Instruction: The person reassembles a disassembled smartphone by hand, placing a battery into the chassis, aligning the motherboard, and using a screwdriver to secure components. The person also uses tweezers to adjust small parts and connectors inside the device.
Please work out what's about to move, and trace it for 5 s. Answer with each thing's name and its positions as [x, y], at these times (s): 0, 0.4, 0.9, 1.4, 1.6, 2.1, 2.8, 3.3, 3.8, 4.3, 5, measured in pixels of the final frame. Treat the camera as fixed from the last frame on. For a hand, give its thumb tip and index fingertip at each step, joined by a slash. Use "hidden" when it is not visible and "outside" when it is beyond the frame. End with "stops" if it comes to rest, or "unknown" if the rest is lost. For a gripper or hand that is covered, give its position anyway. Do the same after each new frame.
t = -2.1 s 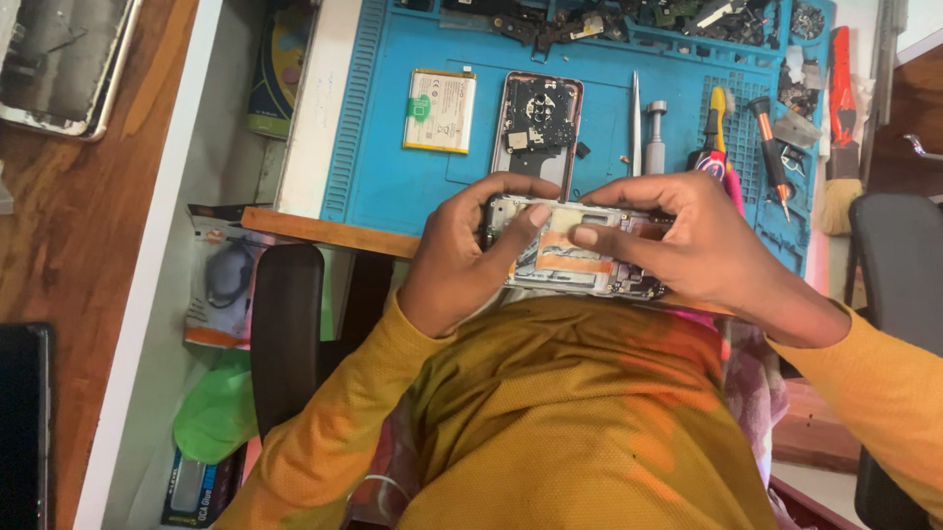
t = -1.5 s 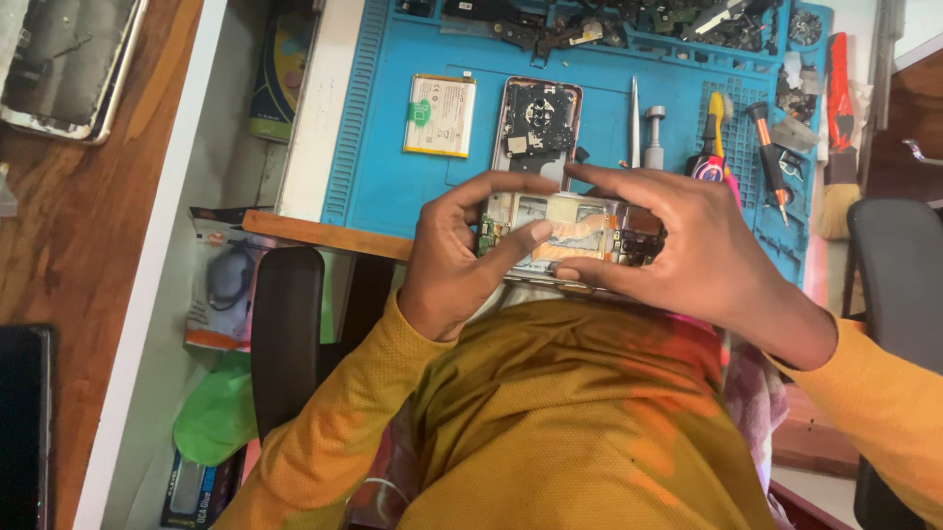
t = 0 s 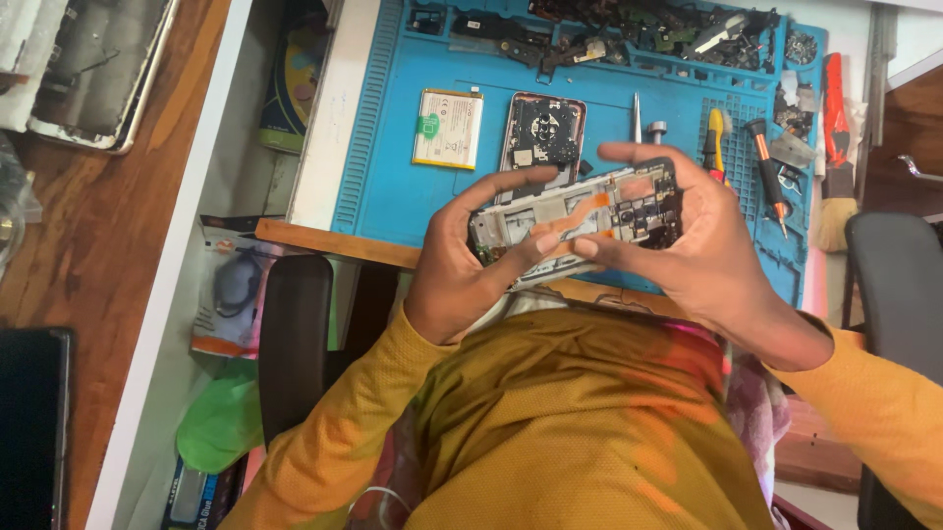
open smartphone chassis: [576, 225] [581, 231] [575, 234] [576, 234] [597, 265] [466, 190] [364, 168] [372, 173] [390, 179] [418, 179] [427, 186]
white phone battery with green sticker: [448, 130] [448, 130] [448, 130] [448, 130] [448, 130] hidden hidden hidden [508, 86] [444, 228] [434, 225]
left hand: [556, 241]/[555, 181] [554, 229]/[553, 181] [560, 241]/[538, 176] [552, 233]/[546, 179] [568, 275]/[578, 193] [475, 198]/[447, 105] [283, 187]/[302, 96] [275, 187]/[325, 97] [311, 189]/[339, 91] [328, 200]/[383, 105] [325, 194]/[397, 112]
right hand: [587, 250]/[601, 157] [583, 250]/[609, 179] [577, 257]/[605, 190] [582, 249]/[612, 193] [602, 274]/[597, 200] [507, 49]/[515, 14] [458, 112]/[471, 106] [435, 114]/[431, 104] [504, 114]/[531, 64] [460, 244]/[464, 193] [445, 235]/[476, 190]

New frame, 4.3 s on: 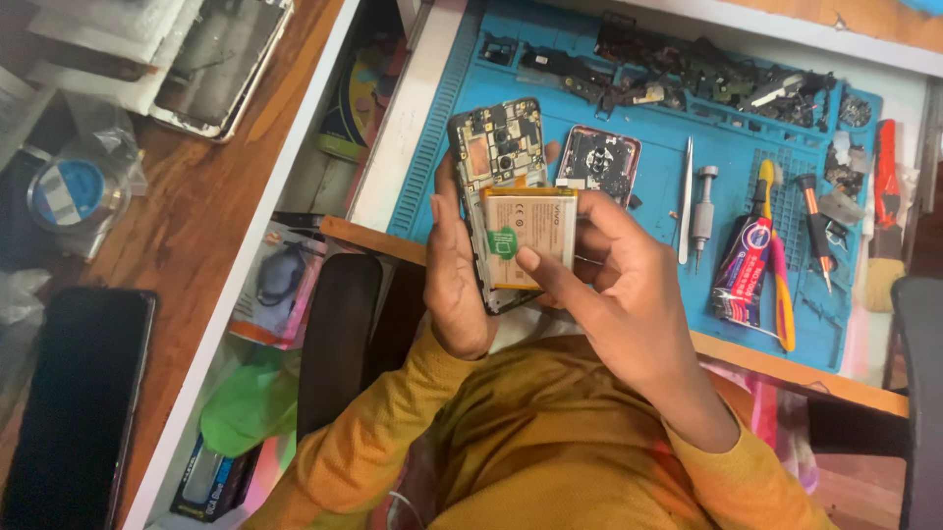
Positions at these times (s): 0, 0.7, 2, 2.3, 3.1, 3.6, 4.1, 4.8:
open smartphone chassis: [501, 194] [509, 202] [489, 203] [488, 201] [491, 198] [492, 208] [511, 208] [537, 189]
white phone battery with green sticker: [529, 238] [520, 234] [501, 220] [500, 221] [503, 228] [503, 237] [519, 233] [544, 212]
left hand: [426, 203]/[476, 128] [424, 197]/[487, 135] [473, 190]/[486, 144] [461, 191]/[480, 140] [468, 199]/[488, 143] [481, 200]/[494, 154] [486, 199]/[506, 149] [518, 219]/[509, 156]
right hand: [530, 257]/[536, 212] [515, 247]/[547, 210] [485, 253]/[537, 203] [491, 250]/[537, 200] [541, 228]/[555, 194] [537, 243]/[533, 206] [546, 228]/[541, 203] [591, 198]/[566, 181]

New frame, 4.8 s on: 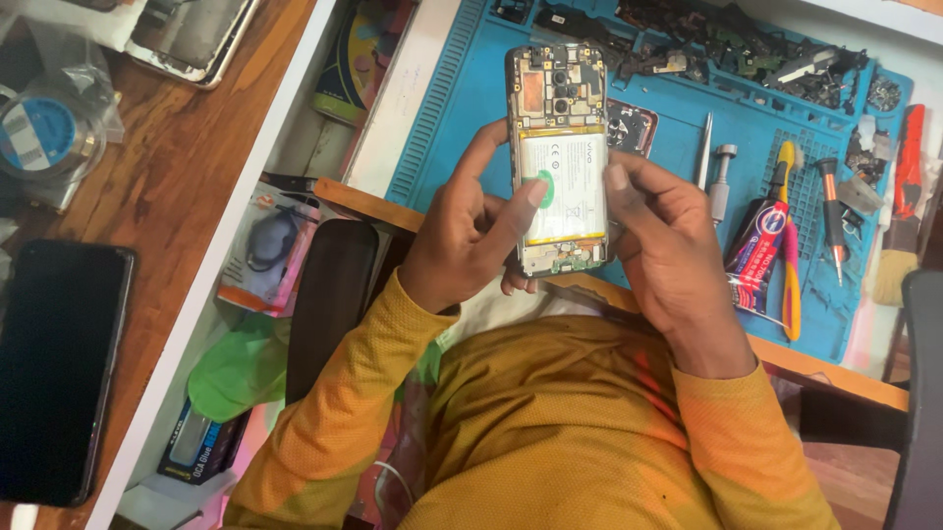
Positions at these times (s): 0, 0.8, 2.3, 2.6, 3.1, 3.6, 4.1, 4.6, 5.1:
open smartphone chassis: [560, 160] [553, 168] [555, 176] [553, 185] [538, 174] [540, 176] [541, 177] [548, 176] [525, 158]
white phone battery with green sticker: [563, 187] [553, 200] [555, 207] [558, 214] [545, 201] [545, 203] [546, 201] [555, 202] [537, 184]
left hand: [540, 193]/[531, 122] [533, 181]/[526, 125] [546, 197]/[561, 153] [545, 199]/[561, 159] [531, 184]/[545, 145] [533, 186]/[546, 154] [540, 186]/[548, 150] [546, 194]/[554, 156] [515, 164]/[529, 129]
right hand: [618, 174]/[589, 154] [592, 188]/[573, 166] [601, 191]/[575, 173] [599, 193]/[577, 166] [579, 219]/[564, 158] [579, 215]/[565, 162] [581, 225]/[563, 160] [588, 211]/[572, 164] [585, 224]/[564, 153]

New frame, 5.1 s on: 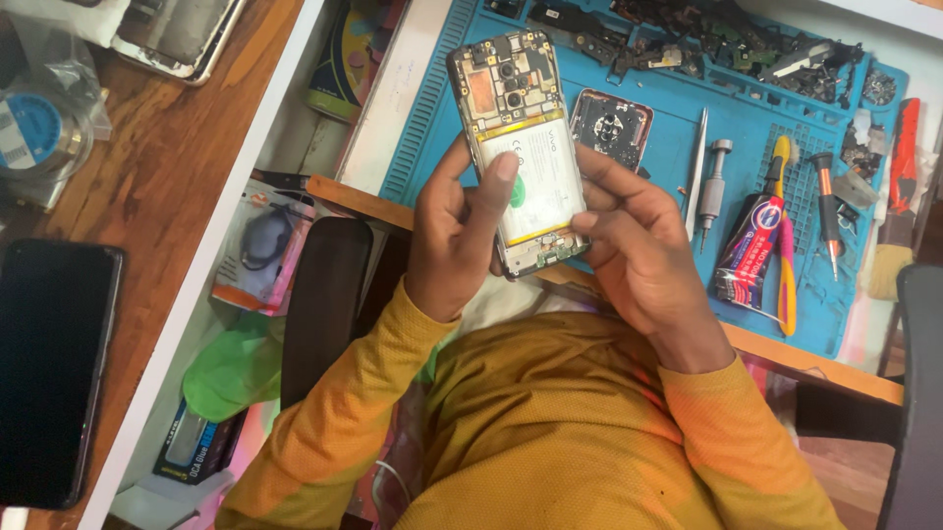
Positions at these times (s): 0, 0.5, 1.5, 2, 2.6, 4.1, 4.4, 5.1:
open smartphone chassis: [520, 155] [529, 161] [527, 159] [536, 163] [554, 167] [593, 186] [601, 187] [605, 189]
white phone battery with green sticker: [532, 181] [540, 189] [539, 185] [546, 192] [565, 195] [581, 221] [588, 224] [595, 225]
left hand: [509, 161]/[524, 125] [527, 182]/[531, 137] [517, 176]/[525, 135] [531, 184]/[540, 142] [540, 184]/[552, 151] [562, 262]/[569, 164] [568, 268]/[575, 165] [577, 270]/[582, 171]
right hand: [581, 221]/[559, 149] [583, 213]/[566, 155] [588, 216]/[568, 157] [589, 209]/[572, 162] [604, 190]/[587, 164] [642, 169]/[618, 171] [645, 170]/[623, 168] [657, 163]/[618, 158]

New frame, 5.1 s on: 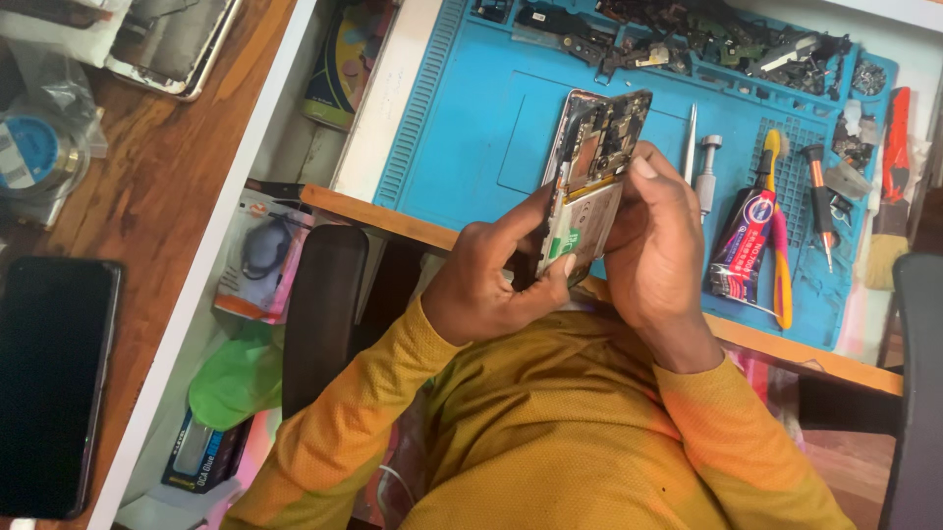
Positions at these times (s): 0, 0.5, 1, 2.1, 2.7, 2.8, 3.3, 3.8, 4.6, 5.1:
open smartphone chassis: [592, 190] [591, 185] [591, 187] [573, 222] [564, 228] [564, 230] [546, 228] [544, 234] [475, 210] [458, 214]
white phone battery with green sticker: [584, 225] [582, 221] [582, 223] [575, 252] [566, 257] [566, 259] [552, 257] [550, 265] [480, 234] [465, 226]
left hand: [567, 271]/[569, 172] [565, 269]/[560, 169] [573, 270]/[567, 173] [558, 216]/[554, 177] [543, 210]/[548, 168] [541, 210]/[547, 172] [524, 198]/[539, 165] [516, 191]/[540, 165] [409, 145]/[456, 140] [387, 149]/[454, 129]
right hand: [644, 162]/[605, 158] [640, 165]/[602, 152] [627, 165]/[599, 152] [610, 185]/[602, 191] [599, 192]/[596, 199] [596, 191]/[593, 198] [577, 194]/[576, 193] [578, 196]/[578, 195] [602, 187]/[587, 183] [684, 168]/[701, 130]

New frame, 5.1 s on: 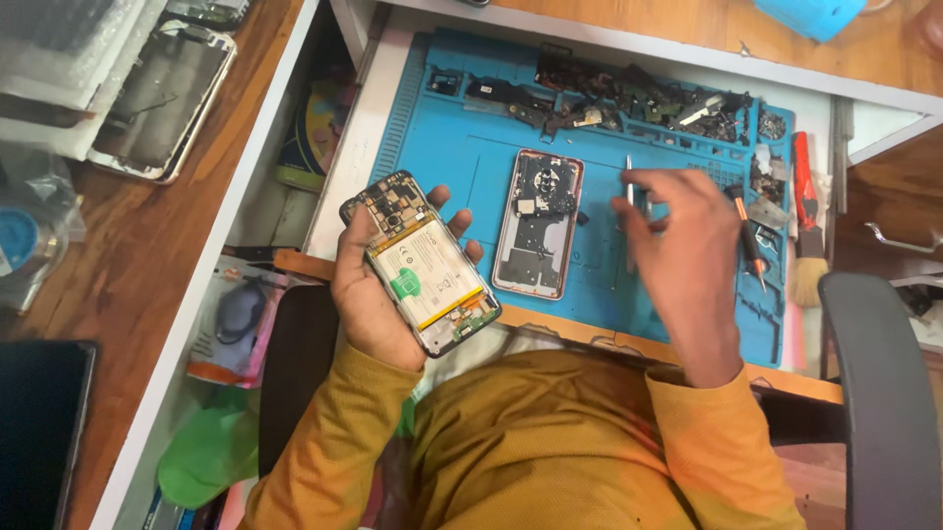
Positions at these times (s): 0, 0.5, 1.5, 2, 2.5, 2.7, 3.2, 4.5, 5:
open smartphone chassis: [421, 264] [428, 265] [452, 276] [463, 283] [465, 283] [464, 283] [445, 275] [448, 280] [492, 299]
white phone battery with green sticker: [429, 274] [435, 274] [458, 293] [468, 304] [468, 305] [468, 305] [449, 295] [453, 300] [495, 321]
small black speaker module with silver patch: [545, 208] [544, 214] [551, 209] [570, 186] [539, 225] [537, 226] [548, 210] stops
silver precision screwdriver: [649, 225] [649, 225] [649, 225] [649, 225] [649, 225] [649, 225] [649, 225] [646, 236] [661, 194]
left hand: [352, 211]/[412, 188] [365, 208]/[416, 194] [467, 248]/[413, 169] [484, 258]/[460, 184] [401, 215]/[463, 185] [392, 213]/[461, 182] [377, 207]/[441, 177] [401, 211]/[452, 182] [432, 225]/[500, 197]
right hand: [620, 206]/[629, 174] [556, 225]/[542, 194] [565, 214]/[577, 204] [578, 199]/[600, 159] [572, 228]/[545, 208] [567, 224]/[547, 205] [660, 226]/[680, 204] [627, 215]/[652, 199] [658, 198]/[665, 179]

